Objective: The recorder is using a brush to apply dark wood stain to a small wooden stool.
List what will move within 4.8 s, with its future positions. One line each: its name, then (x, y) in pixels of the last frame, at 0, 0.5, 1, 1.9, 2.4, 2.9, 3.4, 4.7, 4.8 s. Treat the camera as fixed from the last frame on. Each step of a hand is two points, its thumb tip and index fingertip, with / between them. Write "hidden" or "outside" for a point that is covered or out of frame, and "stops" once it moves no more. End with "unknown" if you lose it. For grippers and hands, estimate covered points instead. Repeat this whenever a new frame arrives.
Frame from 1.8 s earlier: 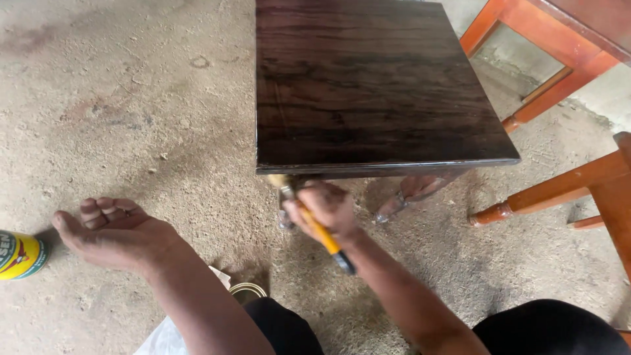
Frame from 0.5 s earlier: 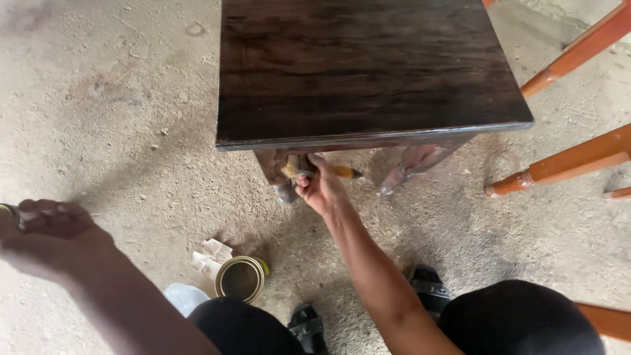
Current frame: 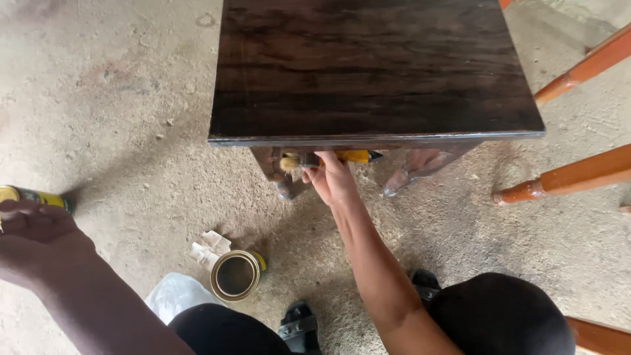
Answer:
yellow-handled paintbrush: (328, 159) (313, 219) (286, 220) (327, 211) (423, 227) (516, 250) (516, 247) (399, 35) (358, 43)
small dark wooden stool: (367, 79) (367, 79) (367, 79) (367, 79) (324, 62) (309, 69) (394, 52) (381, 75) (381, 75)
left hand: outside/(4, 212) outside (1, 208)/(14, 206) (155, 154)/(157, 155) (192, 149)/(208, 147) (192, 173)/(213, 169) (295, 157)/(310, 158) (39, 215)/(40, 233) (22, 230)/(19, 240)
right hand: (316, 149)/(314, 157) (298, 210)/(304, 215) (269, 217)/(276, 222) (306, 211)/(322, 216) (378, 210)/(395, 223) (479, 223)/(477, 233) (481, 223)/(473, 223) (374, 41)/(399, 40) (331, 53)/(355, 53)

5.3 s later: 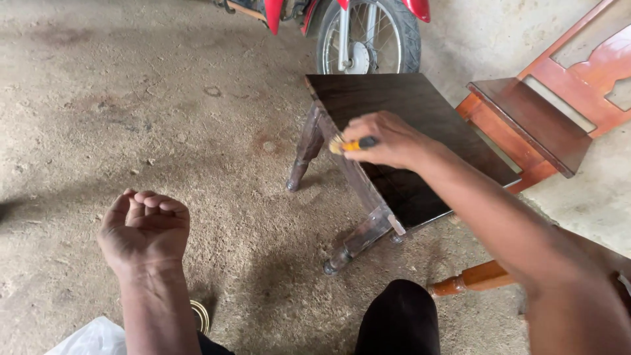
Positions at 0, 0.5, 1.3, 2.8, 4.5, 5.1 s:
yellow-handled paintbrush: (352, 145) (354, 128) (313, 78) (350, 33) (457, 209) (524, 203)
left hand: (123, 197)/(126, 195) (129, 201)/(131, 194) (124, 197)/(127, 191) (145, 195)/(150, 190) (134, 13)/outside (196, 176)/(190, 162)
right hand: (347, 159)/(352, 148) (350, 145)/(365, 142) (310, 82)/(319, 79) (327, 43)/(335, 47) (440, 208)/(440, 208) (499, 196)/(505, 204)

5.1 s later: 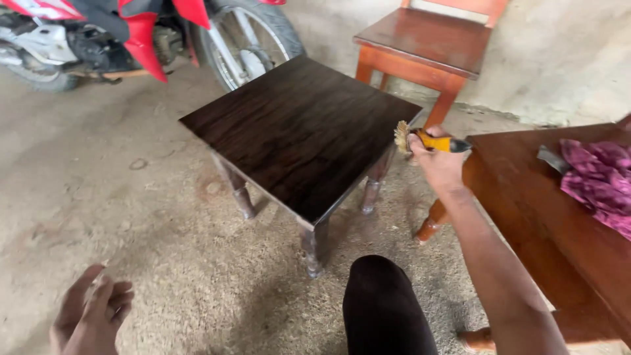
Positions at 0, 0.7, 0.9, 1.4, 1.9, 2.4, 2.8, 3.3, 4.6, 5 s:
yellow-handled paintbrush: (430, 141) (390, 211) (426, 167) (365, 231) (380, 143) (314, 170) (352, 141) (264, 284) (227, 322) outside
left hand: (103, 284)/(98, 270) (104, 290)/(100, 283) (103, 295)/(96, 290) (107, 291)/(105, 283) (97, 302)/(91, 294) (95, 303)/(89, 296) (97, 298)/(91, 289) (45, 331)/(36, 319) outside outside
right hand: (407, 145)/(416, 150) (367, 211)/(373, 214) (402, 162)/(405, 168) (337, 229)/(346, 230) (354, 150)/(367, 148) (294, 181)/(305, 182) (333, 149)/(351, 150) (247, 308)/(260, 298) (212, 336)/(215, 335) outside/(204, 350)

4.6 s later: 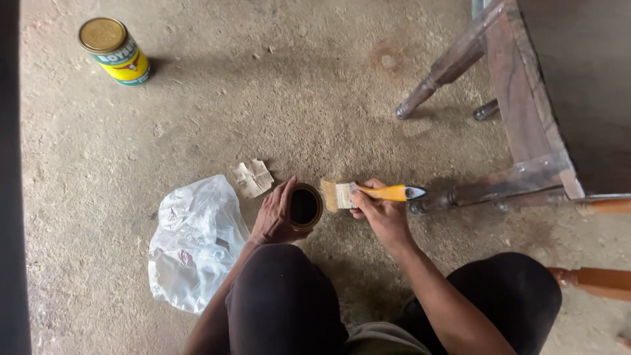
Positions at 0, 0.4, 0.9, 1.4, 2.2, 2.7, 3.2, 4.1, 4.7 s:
yellow-handled paintbrush: (372, 194) (321, 207) (308, 219) (305, 201) (343, 207) (482, 233) outside outside outside
small dark wooden stool: (562, 104) (562, 104) (562, 104) (562, 104) (562, 104) (562, 104) (562, 104) (576, 125) (596, 115)
open can of wood stain: (302, 206) (315, 208) (313, 205) (320, 201) (344, 215) (362, 225) stops
left hand: (309, 231)/(290, 177) (320, 235)/(306, 181) (316, 233)/(307, 177) (320, 233)/(310, 178) unknown
right hand: (354, 193)/(353, 193) (316, 207)/(326, 193) (312, 220)/(316, 216) (317, 219)/(321, 218) (339, 217)/(345, 221) (488, 234)/(468, 225) outside outside outside

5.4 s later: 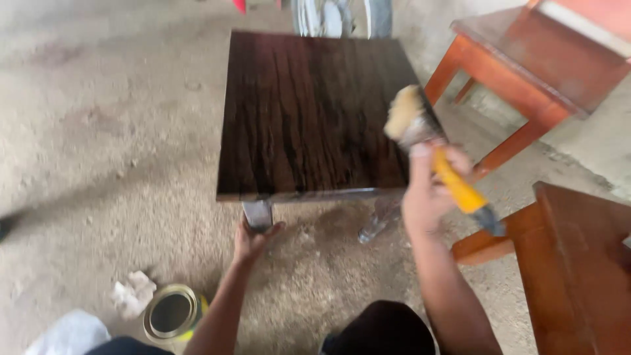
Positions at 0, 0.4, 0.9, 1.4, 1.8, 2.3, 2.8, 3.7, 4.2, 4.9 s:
yellow-handled paintbrush: (441, 163) (396, 124) (413, 46) (313, 93) (354, 72) (249, 98) (353, 86) (405, 165) (400, 172) (341, 146)
small dark wooden stool: (315, 123) (315, 125) (287, 105) (295, 72) (278, 69) (288, 69) (282, 71) (289, 71) (287, 71) (294, 77)
left hand: (281, 225)/(257, 207) (278, 223)/(255, 207) (253, 197)/(233, 182) (247, 159)/(227, 146) (242, 161)/(221, 150) (246, 161)/(224, 149) (245, 164)/(222, 152) (247, 167)/(225, 157) stops
right hand: (426, 150)/(440, 153) (381, 111)/(392, 108) (400, 36)/(403, 30) (294, 89)/(295, 85) (336, 67)/(340, 60) (243, 88)/(253, 92) (335, 73)/(340, 81) (394, 152)/(399, 155) (389, 158)/(391, 161) (341, 140)/(349, 141)

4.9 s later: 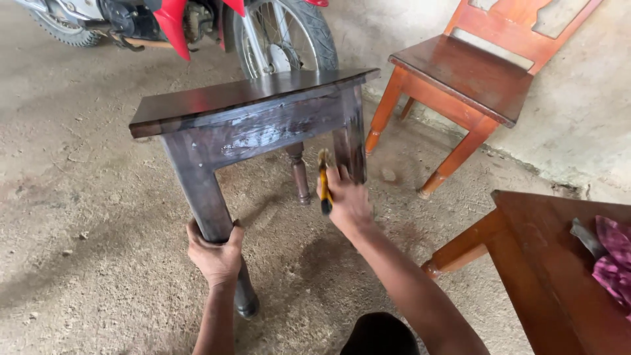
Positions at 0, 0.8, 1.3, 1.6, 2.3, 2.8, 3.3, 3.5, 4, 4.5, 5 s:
yellow-handled paintbrush: (323, 182) (339, 172) (371, 176) (351, 160) (336, 151) (224, 175) (226, 164) (198, 184) (224, 182) (358, 124) (320, 129)
small dark wooden stool: (266, 123) (263, 126) (262, 121) (264, 119) (259, 112) (270, 115) (262, 120) (261, 122) (263, 119) (264, 123) (256, 123)
right hand: (322, 177)/(331, 177) (334, 164)/(345, 164) (359, 171)/(361, 176) (342, 147)/(349, 154) (321, 143)/(327, 148) (204, 168)/(214, 159) (208, 176)/(218, 172) (190, 171)/(194, 158) (225, 173)/(212, 160) (346, 121)/(350, 125) (304, 128)/(310, 130)

